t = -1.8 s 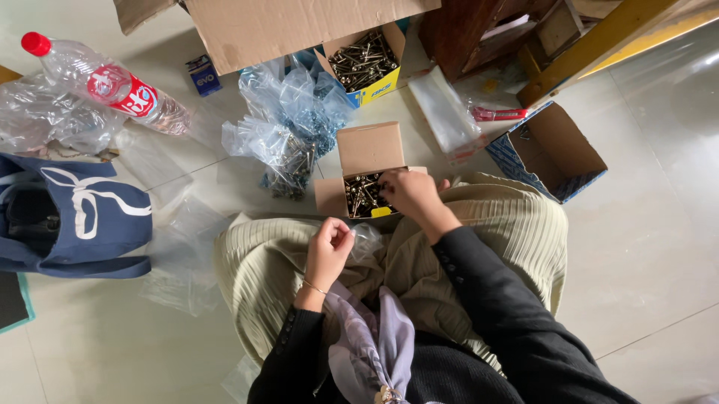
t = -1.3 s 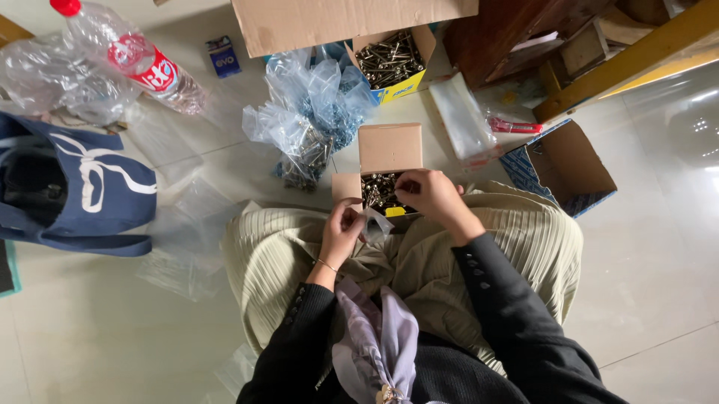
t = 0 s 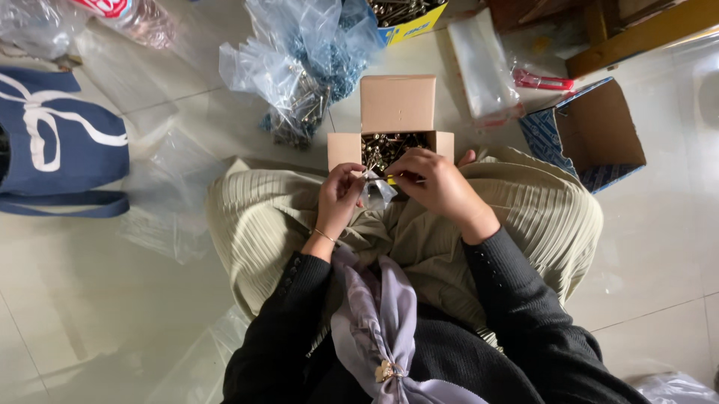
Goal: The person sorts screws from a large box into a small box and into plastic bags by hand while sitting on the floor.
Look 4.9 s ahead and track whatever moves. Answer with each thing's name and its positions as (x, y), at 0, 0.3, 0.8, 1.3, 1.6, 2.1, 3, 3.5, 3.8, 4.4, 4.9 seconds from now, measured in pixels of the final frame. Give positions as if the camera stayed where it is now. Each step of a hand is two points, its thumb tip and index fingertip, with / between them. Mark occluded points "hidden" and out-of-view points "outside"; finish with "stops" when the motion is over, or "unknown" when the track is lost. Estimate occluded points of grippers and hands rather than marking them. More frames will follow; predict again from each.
small clear plastic bag: (376, 193) (373, 193) (380, 200) (382, 207) (378, 210) (370, 203) stops
brass screw: hidden hidden hidden hidden hidden hidden (398, 155) (366, 188) hidden hidden hidden
left hand: (361, 181)/(363, 172) (363, 179)/(364, 172) (366, 187)/(369, 181) (365, 195)/(371, 189) (368, 193)/(372, 192) (358, 188)/(364, 186) (358, 185)/(359, 180) stops
right hand: (393, 178)/(387, 172) (383, 200)/(375, 187) (375, 157)/(376, 158) (401, 167)/(396, 164) (401, 215)/(389, 212) (402, 165)/(397, 154) (412, 152)/(404, 147) (376, 190)/(368, 184) (369, 195)/(355, 186) (397, 167)/(400, 161) (385, 155)/(385, 155)

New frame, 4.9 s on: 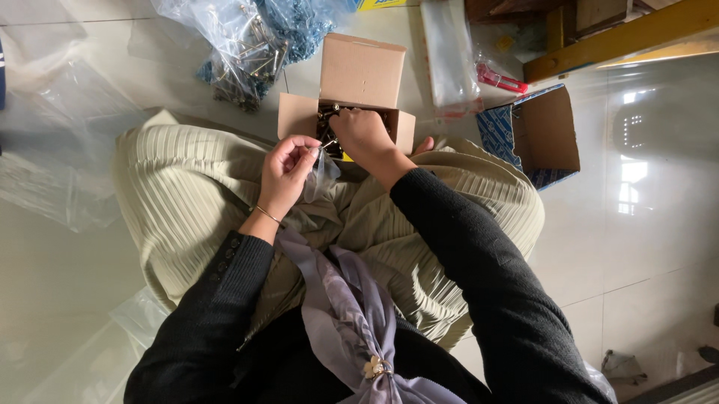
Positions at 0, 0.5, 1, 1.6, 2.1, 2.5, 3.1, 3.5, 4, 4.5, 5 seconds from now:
small clear plastic bag: (321, 176) (318, 173) (319, 178) (325, 173) (329, 167) stops
left hand: (315, 151)/(317, 146) (316, 152)/(319, 146) (312, 155)/(312, 148) (320, 162)/(307, 139) stops
right hand: (345, 131)/(344, 130) (368, 126)/(365, 120) (331, 149)/(326, 135) (351, 116)/(351, 121) (332, 165)/(328, 145) (344, 128)/(355, 124) (324, 133)/(327, 108) (318, 140)/(325, 138) (335, 138)/(336, 138) (369, 145)/(362, 140) (340, 158)/(338, 153)

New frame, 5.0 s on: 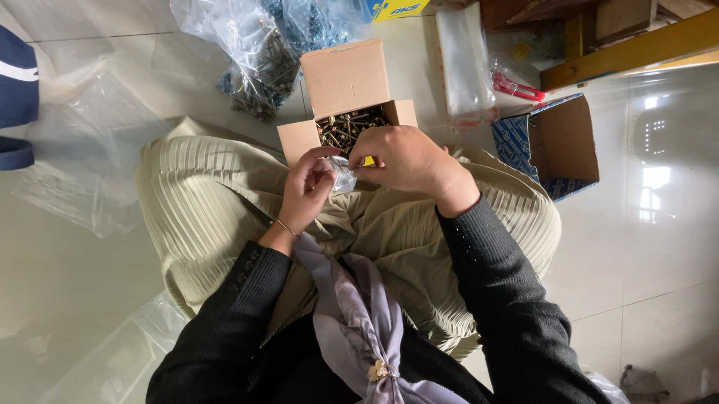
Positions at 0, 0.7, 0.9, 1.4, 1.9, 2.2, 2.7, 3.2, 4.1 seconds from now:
brass screw: hidden (333, 158) (327, 154) (318, 145) (335, 145) (331, 156) hidden hidden hidden
left hand: (332, 175)/(338, 152) (331, 176)/(332, 147) (330, 178)/(333, 148) (333, 180)/(340, 150) (314, 165)/(313, 134) (318, 164)/(319, 136) (320, 168)/(323, 139) stops
right hand: (355, 170)/(353, 165) (342, 162)/(336, 147) (340, 165)/(336, 159) (319, 163)/(314, 143) (343, 152)/(335, 137) (339, 166)/(327, 155) (365, 127)/(366, 113) (358, 132)/(352, 129) (359, 143)/(364, 133)

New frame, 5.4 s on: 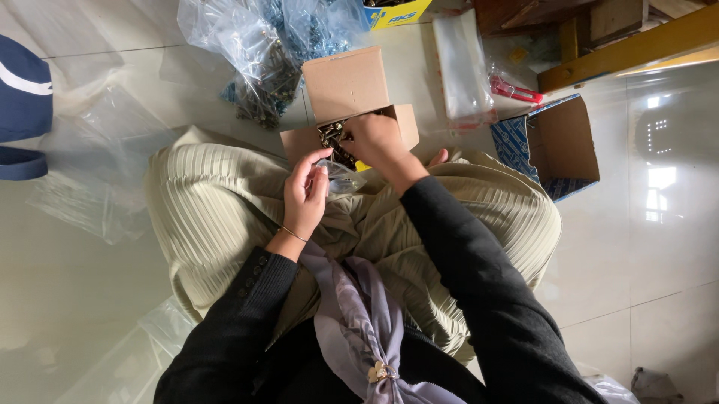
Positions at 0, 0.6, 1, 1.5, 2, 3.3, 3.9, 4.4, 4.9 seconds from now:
brass screw: hidden (338, 164) (334, 156) (336, 144) hidden hidden hidden hidden hidden
right hand: (345, 144)/(351, 138) (343, 174)/(339, 158) (337, 161)/(334, 152) (341, 169)/(339, 168) (349, 146)/(344, 145) (348, 152)/(348, 146) (372, 140)/(366, 134) (335, 172)/(337, 169) (343, 174)/(356, 175)

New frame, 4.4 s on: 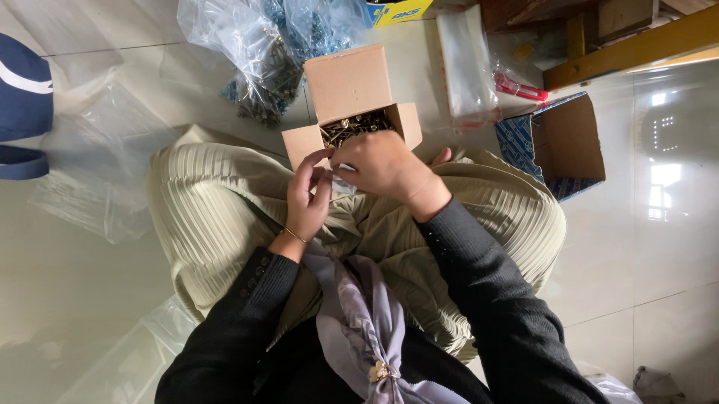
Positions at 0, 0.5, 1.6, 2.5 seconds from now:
small clear plastic bag: (342, 182) (338, 181) (362, 190) (285, 93)
left hand: (326, 172)/(331, 150) (319, 172)/(323, 148) (366, 200)/(375, 193) (271, 74)/(274, 70)
right hand: (336, 172)/(338, 168) (345, 173)/(358, 174) (369, 142)/(390, 140) (393, 99)/(416, 105)

